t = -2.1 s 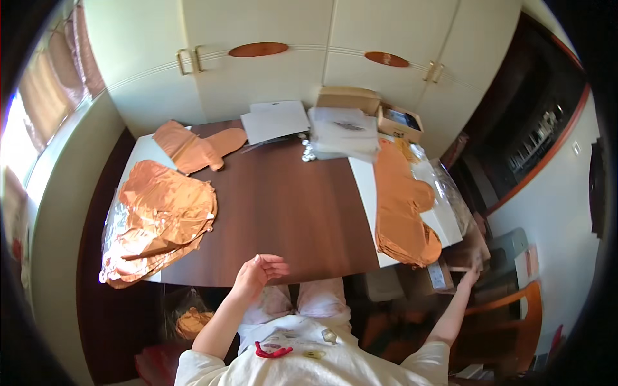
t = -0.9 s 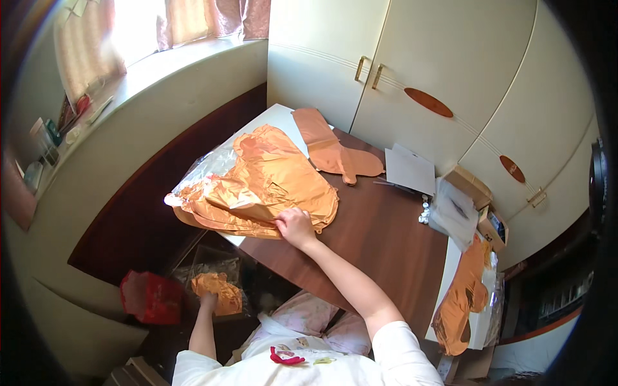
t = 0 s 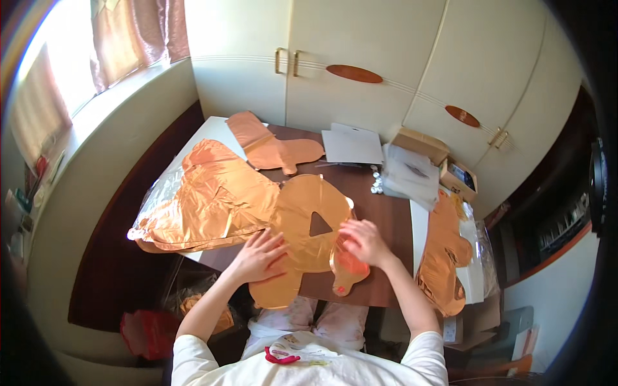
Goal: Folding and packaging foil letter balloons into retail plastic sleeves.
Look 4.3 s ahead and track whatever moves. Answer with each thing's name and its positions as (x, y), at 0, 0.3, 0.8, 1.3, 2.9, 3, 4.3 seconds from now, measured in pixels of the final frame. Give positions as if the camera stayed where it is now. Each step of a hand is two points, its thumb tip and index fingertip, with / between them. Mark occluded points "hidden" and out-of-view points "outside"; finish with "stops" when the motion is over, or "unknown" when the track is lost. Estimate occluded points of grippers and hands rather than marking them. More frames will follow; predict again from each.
copper foil letter A balloon: (304, 236) (324, 239) (325, 238) (332, 241) (281, 263) stops
copper foil letter balloon with rounded lobes: (441, 251) (441, 251) (441, 251) (441, 251) (444, 260) (447, 261) (412, 256)
left hand: (284, 271)/(287, 245) (299, 274)/(310, 247) (305, 256)/(311, 236) (310, 259)/(321, 235) (418, 283)/(423, 275) (419, 284)/(424, 276) (407, 215)/(416, 199)
right hand: (345, 243)/(342, 230) (342, 271)/(345, 246) (358, 300)/(365, 265) (371, 288)/(369, 272) (461, 267)/(461, 271) (471, 265)/(470, 269) (367, 300)/(365, 296)

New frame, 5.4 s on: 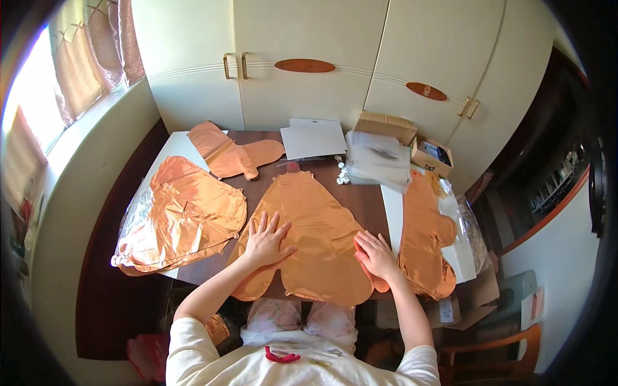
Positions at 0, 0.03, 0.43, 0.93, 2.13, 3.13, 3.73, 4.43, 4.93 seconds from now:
copper foil letter balloon with rounded lobes: (317, 241) (316, 241) (315, 242) (336, 272) stops
copper foil V-shaped letter balloon: (232, 156) (232, 156) (232, 156) (232, 156) (230, 155) (215, 134) (265, 169) (297, 212) (308, 224)
left hand: (294, 250)/(287, 221) (294, 249)/(287, 221) (290, 246)/(287, 218) (291, 244)/(289, 216) (220, 183)/(216, 172) (234, 186)/(231, 171) (206, 176)/(235, 180) (280, 191)/(280, 184) (284, 210)/(278, 187)
right hand: (355, 254)/(356, 237) (356, 255)/(357, 237) (358, 257)/(360, 240) (361, 256)/(362, 240) (235, 170)/(239, 170) (236, 114)/(237, 113) (265, 192)/(253, 183) (305, 296)/(301, 288) (292, 302)/(290, 283)

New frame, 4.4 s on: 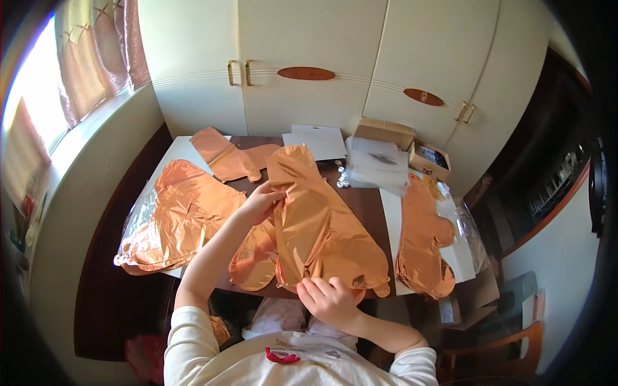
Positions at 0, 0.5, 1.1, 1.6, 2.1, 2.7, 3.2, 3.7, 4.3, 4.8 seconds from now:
copper foil V-shaped letter balloon: (301, 212) (311, 226) (315, 239) (317, 239) (318, 239) (319, 239) (319, 237) (311, 235) stops
left hand: (284, 193)/(284, 187) (288, 213)/(282, 191) (308, 246)/(310, 219) (309, 246)/(310, 218) unknown
right hand: (308, 294)/(304, 286) (294, 301)/(293, 282) (346, 229)/(344, 220) (348, 230)/(345, 221) (341, 220)/(352, 210) (341, 224)/(355, 212) (344, 211)/(345, 219) (318, 250)/(327, 224) (330, 226)/(329, 217) (330, 244)/(328, 206)

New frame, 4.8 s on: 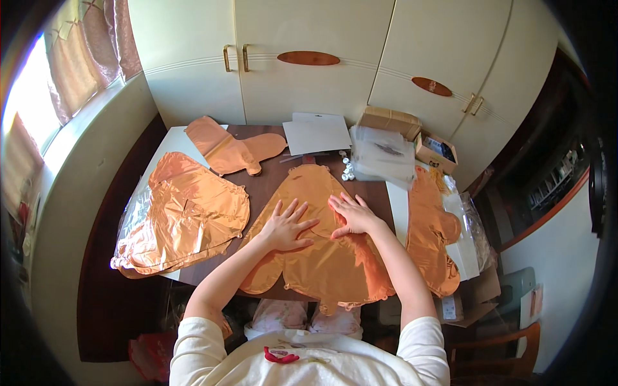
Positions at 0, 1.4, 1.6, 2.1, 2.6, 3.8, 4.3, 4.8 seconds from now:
copper foil letter balloon with rounded lobes: (343, 270) (343, 270) (343, 270) (354, 271) (325, 266) (322, 273) stops
left hand: (311, 243)/(318, 218) (317, 264)/(327, 234) (319, 265)/(329, 233) (319, 266)/(328, 233) (306, 251)/(329, 234) (314, 272)/(328, 234) stops
right hand: (333, 239)/(331, 198) (362, 281)/(369, 274) (373, 309)/(382, 306) (336, 296)/(344, 282) (316, 295)/(312, 278) (334, 284)/(336, 266) (333, 296)/(338, 253) (338, 305)/(335, 301)

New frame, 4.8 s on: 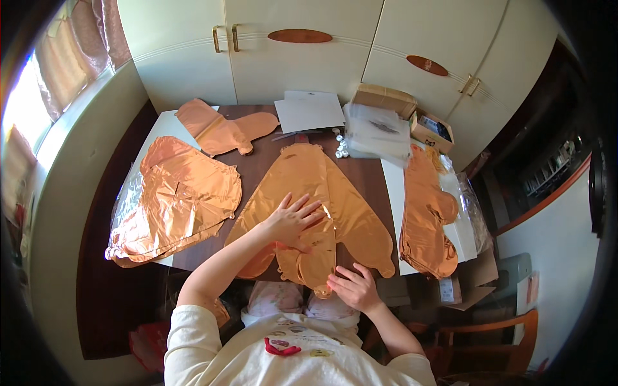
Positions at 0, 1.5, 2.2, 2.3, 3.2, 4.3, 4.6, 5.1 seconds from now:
copper foil letter A balloon: (362, 232) (365, 218) (326, 237) (324, 238) (317, 238) (313, 235) (312, 232) (305, 225)
left hand: (309, 254)/(322, 212) (313, 252)/(323, 210) (320, 202)/(316, 196) (318, 203)/(315, 192) (312, 204)/(312, 184) (336, 216)/(330, 190) (335, 228)/(331, 195) (331, 230)/(328, 194)
right hand: (335, 287)/(331, 282) (371, 231)/(379, 215) (341, 236)/(341, 224) (351, 233)/(347, 222) (350, 240)/(338, 231) (347, 241)/(336, 233) (349, 241)/(338, 235) (347, 219)/(336, 213)

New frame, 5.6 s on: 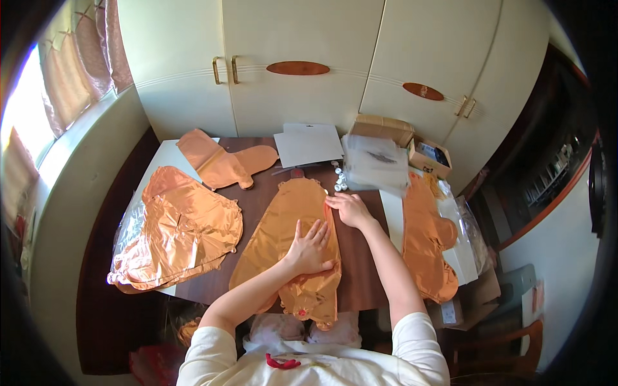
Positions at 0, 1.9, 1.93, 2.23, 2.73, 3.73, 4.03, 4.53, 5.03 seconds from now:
copper foil letter A balloon: (299, 246) (302, 260) (302, 260) (302, 260) (302, 260) (288, 259) (290, 258) (306, 258) (311, 260)
left hand: (333, 262)/(327, 227) (291, 230)/(283, 210) (281, 238)/(273, 218) (250, 286)/(239, 262) (260, 289)/(254, 266) (249, 289)/(231, 284) (248, 285)/(235, 281) (312, 281)/(304, 271) (289, 239)/(286, 222)
right hand: (338, 207)/(326, 201) (348, 275)/(339, 263) (348, 275)/(340, 264) (319, 271)/(310, 260) (287, 260)/(280, 243) (300, 255)/(294, 241) (300, 254)/(294, 241) (303, 253)/(304, 223) (307, 250)/(304, 247)

